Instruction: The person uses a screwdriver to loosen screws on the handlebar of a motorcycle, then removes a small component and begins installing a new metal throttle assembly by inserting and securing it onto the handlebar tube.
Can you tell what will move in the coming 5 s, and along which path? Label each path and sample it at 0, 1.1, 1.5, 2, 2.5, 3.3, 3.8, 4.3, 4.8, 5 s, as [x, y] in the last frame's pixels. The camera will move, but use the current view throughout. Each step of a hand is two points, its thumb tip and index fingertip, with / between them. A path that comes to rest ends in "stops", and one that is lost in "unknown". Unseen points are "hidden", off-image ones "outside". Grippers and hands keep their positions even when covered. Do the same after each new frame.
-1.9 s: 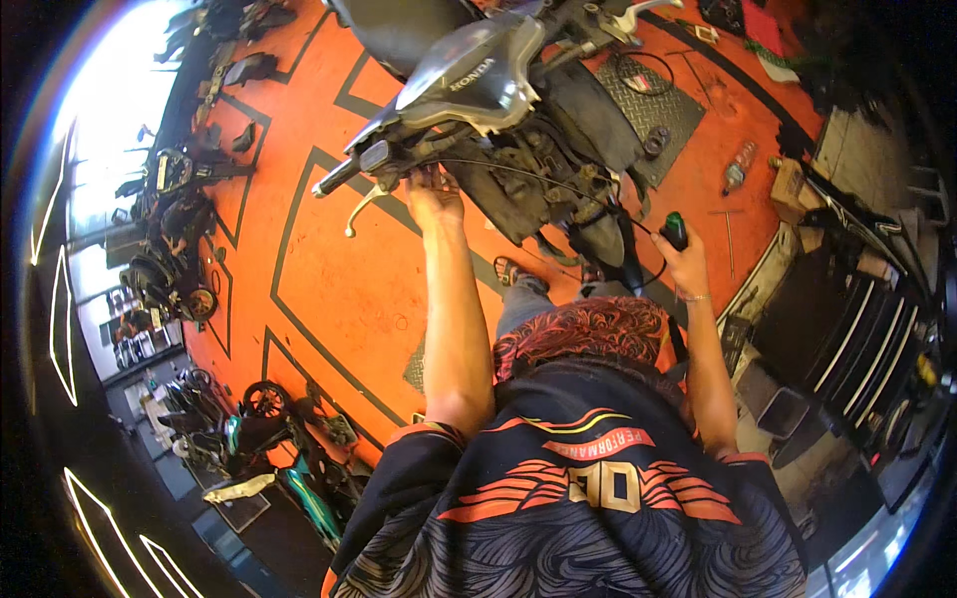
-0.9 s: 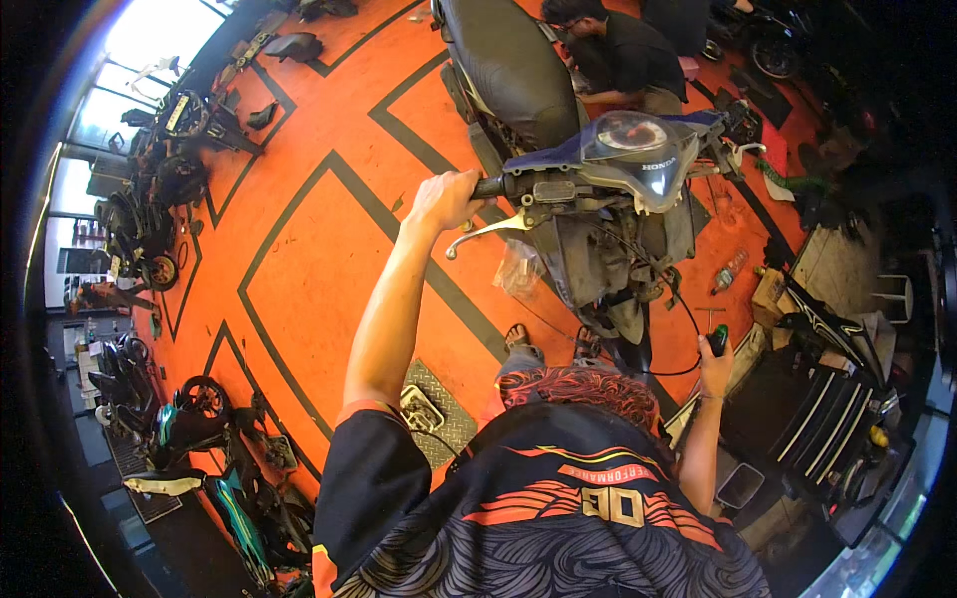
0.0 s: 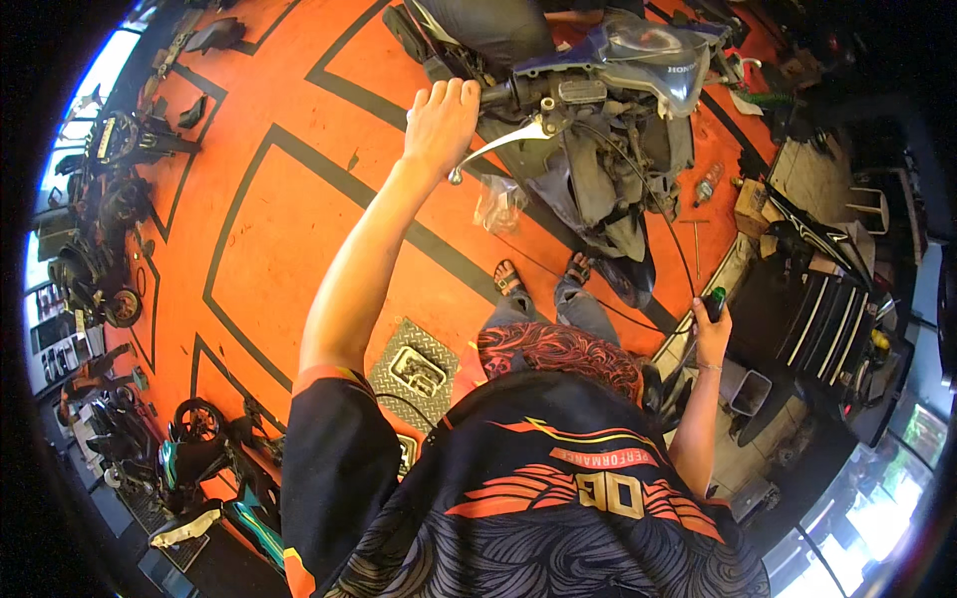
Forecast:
green and black screwdriver: [713, 303] [696, 387] [761, 442] [748, 459] [790, 353] [896, 228] [847, 220] [835, 257] [841, 296] [838, 295]
black throttle cable: [667, 224] [669, 264] [733, 346] [725, 376] [647, 323] [756, 253] [800, 299] [819, 282] [789, 303] [798, 303]
left hand: [478, 112]/[470, 95] [579, 271]/[573, 247] [681, 446]/[682, 428] [721, 421]/[718, 419] [690, 399]/[684, 397] [628, 288]/[610, 285] [704, 288]/[692, 282] [830, 283]/[827, 275] [820, 324]/[818, 313] [812, 328]/[811, 320]
right hand: [699, 299]/[702, 305] [680, 387]/[682, 385] [741, 444]/[751, 431] [741, 464]/[733, 459] [784, 344]/[784, 345] [891, 214]/[887, 215] [836, 221]/[835, 210] [826, 264]/[825, 249] [831, 318]/[829, 302] [828, 319]/[828, 304]

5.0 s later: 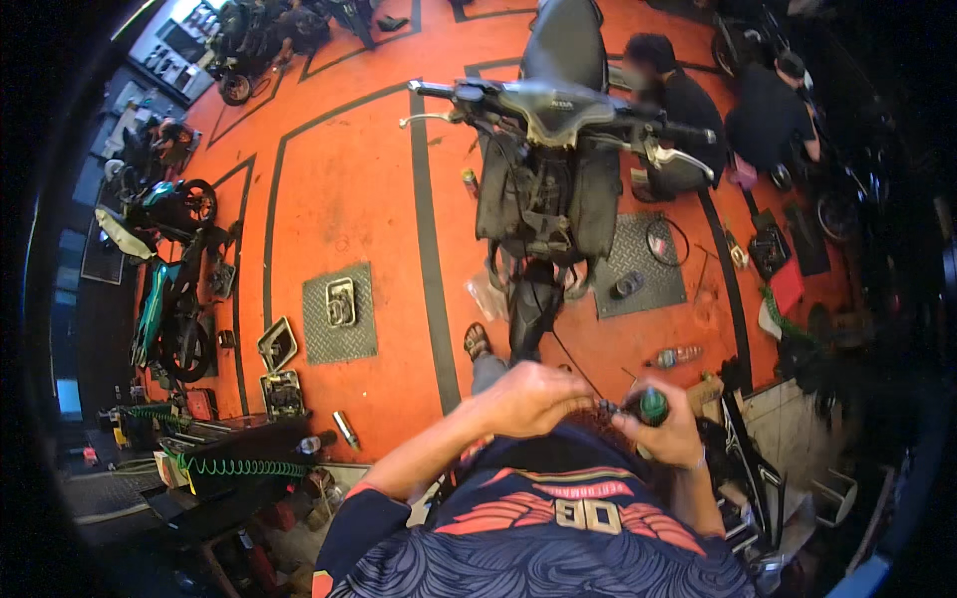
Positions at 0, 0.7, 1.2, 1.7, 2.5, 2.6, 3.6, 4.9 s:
green and black screwdriver: [649, 405] [614, 408] [640, 408] [630, 371] [609, 365] [608, 364] [611, 341] [608, 321]
black throttle cable: [570, 359] [586, 343] [586, 333] [560, 320] [529, 270] [528, 269] [529, 261] [522, 251]
black throttle grip with silver end: [432, 88] [432, 88] [432, 88] [432, 88] [446, 102] [446, 102] [444, 101] [429, 105]
left hand: [578, 407]/[583, 398] [580, 406]/[580, 397] [582, 370]/[579, 362] [533, 263]/[544, 244] [448, 116]/[450, 112] [446, 117]/[447, 113] [456, 114]/[458, 102] [448, 113]/[448, 120]
right hand: [613, 421]/[626, 408] [592, 434]/[595, 416] [605, 417]/[613, 410] [597, 361]/[606, 361] [574, 345]/[596, 346] [573, 345]/[594, 346] [579, 319]/[592, 326] [573, 305]/[592, 308]

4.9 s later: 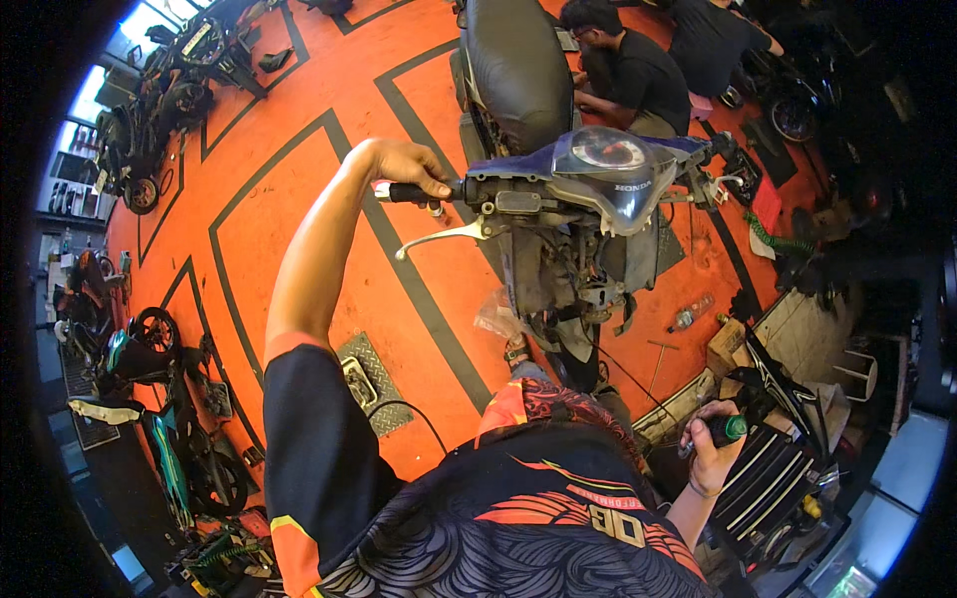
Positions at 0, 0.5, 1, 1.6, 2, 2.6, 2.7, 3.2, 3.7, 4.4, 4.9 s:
green and black screwdriver: [727, 429] [717, 429] [717, 429] [717, 438] [712, 415] [716, 411] [717, 412] [712, 410] [705, 391] [685, 386] [680, 423]
black throttle cable: [619, 368] [646, 359] [714, 367] [725, 370] [710, 359] [705, 360] [705, 361] [648, 353] [616, 354] [594, 354] [591, 372]
black throttle grip with silver end: [414, 191] [449, 202] [432, 203] [429, 203] [422, 205] [435, 204] [435, 205] [442, 210] [441, 207] [447, 207] [450, 204]
left hand: [449, 199]/[442, 200] [464, 226]/[443, 221] [437, 210]/[431, 189] [443, 235]/[425, 223] [425, 203]/[424, 195] [447, 226]/[436, 218] [452, 236]/[436, 226] [463, 226]/[454, 218] [458, 205]/[459, 190] [464, 211]/[464, 187] [463, 215]/[459, 204]
right hand: [695, 422]/[707, 414] [688, 424]/[696, 418] [694, 418]/[702, 414] [700, 427]/[706, 426] [695, 406]/[700, 406] [697, 401]/[702, 401] [696, 403]/[702, 403] [689, 403]/[698, 402] [674, 389]/[687, 379] [654, 388]/[667, 376] [649, 415]/[660, 411]

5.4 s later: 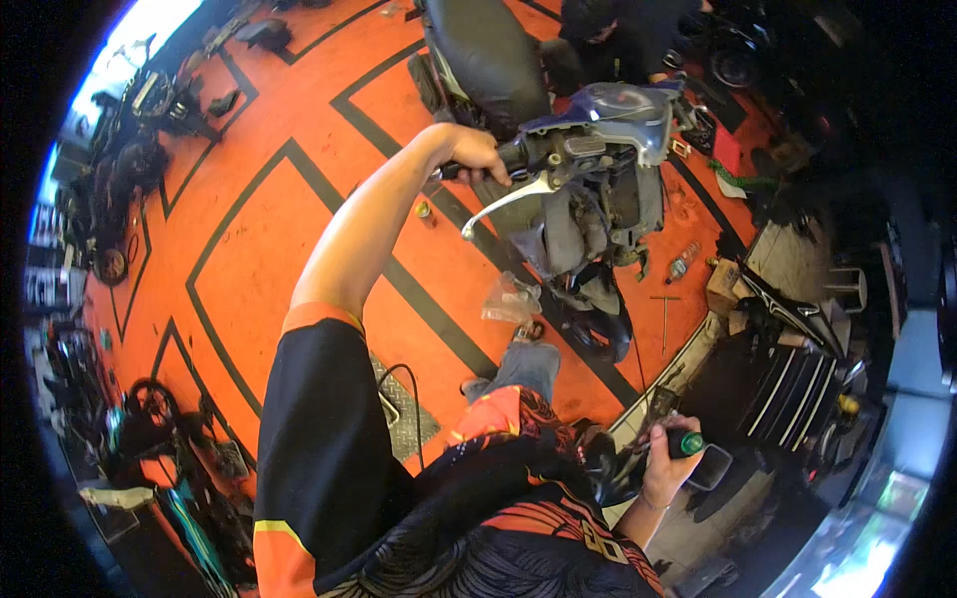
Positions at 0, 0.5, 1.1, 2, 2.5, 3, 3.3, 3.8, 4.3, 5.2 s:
green and black screwdriver: [683, 443] [625, 459] [500, 344] [466, 316] [449, 315] [444, 308] [444, 314] [438, 323] [424, 366] [391, 356]
black throttle cable: [636, 341] [627, 349] [585, 294] [564, 272] [562, 280] [565, 285] [569, 292] [563, 311] [522, 356] [500, 348]
black throttle grip with silver end: [481, 160] [473, 168] [479, 185] [478, 187] [476, 182] [489, 192] [480, 167] [493, 178] [492, 173] [513, 187]
left hand: [505, 184]/[487, 184] [507, 188]/[487, 182] [521, 189]/[491, 188] [510, 174]/[492, 186] [516, 185]/[495, 188] [507, 197]/[502, 193] [501, 163]/[493, 175] [510, 183]/[503, 186] [519, 166]/[505, 182] [554, 153]/[524, 181]
right hand: [656, 425]/[668, 425] [602, 434]/[610, 441] [490, 328]/[504, 340] [451, 297]/[465, 314] [436, 299]/[452, 314] [432, 298]/[448, 308] [435, 299]/[445, 315] [428, 311]/[442, 323] [418, 349]/[425, 361] [395, 344]/[390, 351]

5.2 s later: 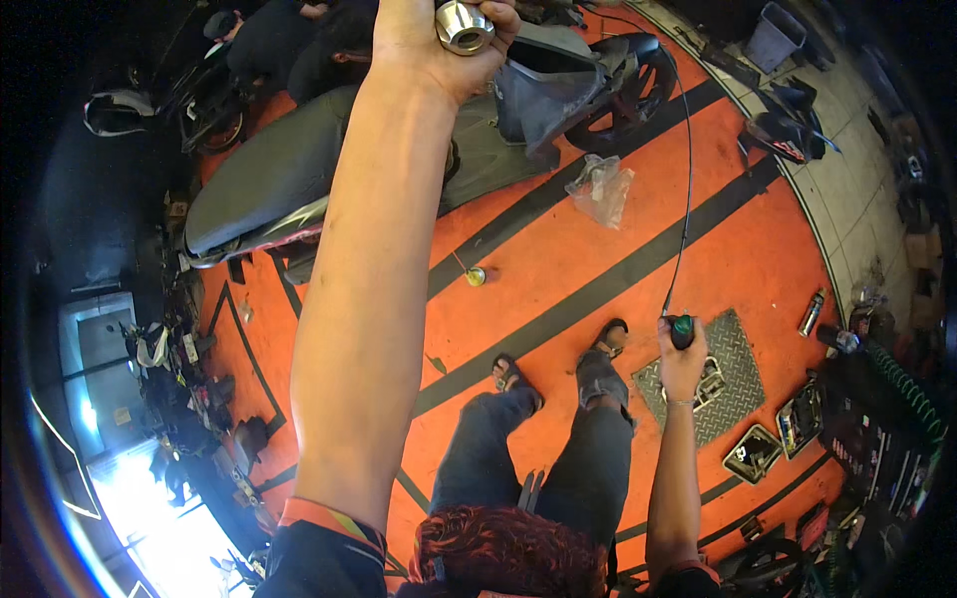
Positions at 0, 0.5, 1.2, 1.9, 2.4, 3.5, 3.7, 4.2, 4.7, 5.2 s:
green and black screwdriver: [680, 330] [649, 357] [651, 377] [745, 329] [756, 288] [745, 139] [746, 116] [749, 73] [757, 94] [744, 82]
black throttle cable: [689, 164] [666, 175] [678, 183] [714, 128] [716, 116] [704, 55] [679, 38] [664, 28] [659, 32] [642, 40]
black throttle grip with silver end: [462, 15] [480, 10] [433, 33] [428, 39] [428, 38] [402, 87] [406, 93] [396, 106] [397, 87] [413, 53]
left hand: outside outside outside/[450, 13] [428, 9]/[460, 38] [420, 29]/[462, 55] [437, 86]/[410, 101] [419, 99]/[378, 102] [407, 107]/[378, 118] [434, 95]/[414, 105] [460, 36]/[444, 72]
right hand: [664, 321]/[672, 330] [635, 349]/[641, 344] [643, 381]/[651, 379] [734, 339]/[743, 329] [745, 294]/[753, 290] [749, 148]/[754, 150] [753, 122]/[756, 121] [750, 78]/[757, 80] [759, 98]/[762, 97] [749, 92]/[752, 90]

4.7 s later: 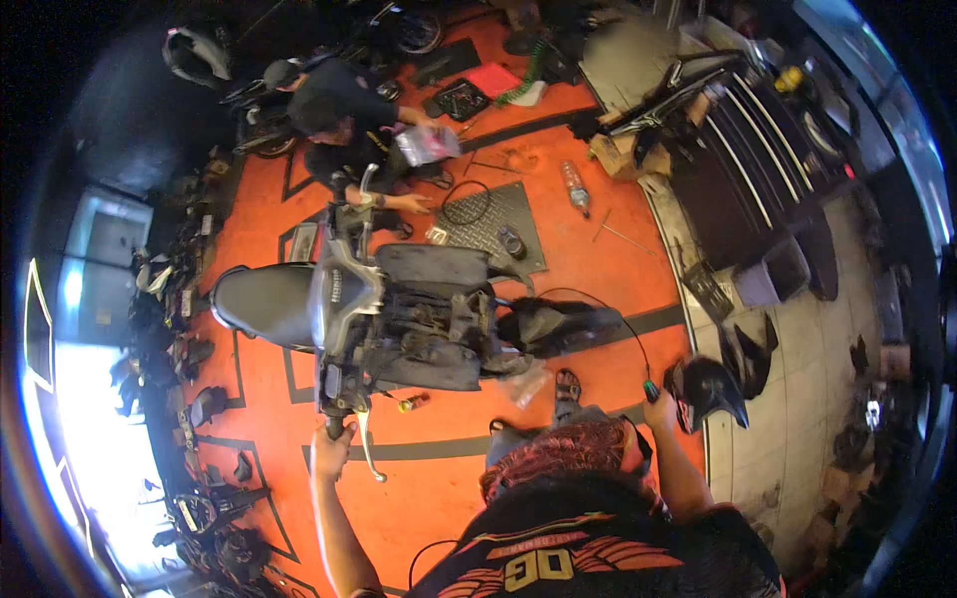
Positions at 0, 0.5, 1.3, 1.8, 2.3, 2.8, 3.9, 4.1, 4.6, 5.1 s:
green and black screwdriver: [652, 392] [653, 373] [634, 362] [634, 373] [641, 380] [600, 391] [418, 389] [461, 355] [460, 326] [463, 326]
black throttle cable: [606, 303] [589, 303] [580, 302] [585, 306] [583, 305] [570, 336] hidden hidden hidden hidden
left hand: [352, 424]/[342, 431] [364, 413]/[355, 424] [366, 423]/[362, 427] [365, 421]/[357, 429] [355, 424]/[336, 418] [352, 450]/[331, 426] [352, 501]/[358, 502] [287, 405]/[290, 406] [278, 295]/[272, 284] [279, 298]/[272, 289]
right hand: [648, 398]/[657, 393] [649, 385]/[657, 381] [629, 375]/[642, 370] [632, 385]/[643, 379] [638, 391]/[652, 388] [603, 407]/[612, 391] [411, 397]/[422, 402] [443, 375]/[454, 377] [458, 340]/[465, 342] [468, 341]/[478, 338]

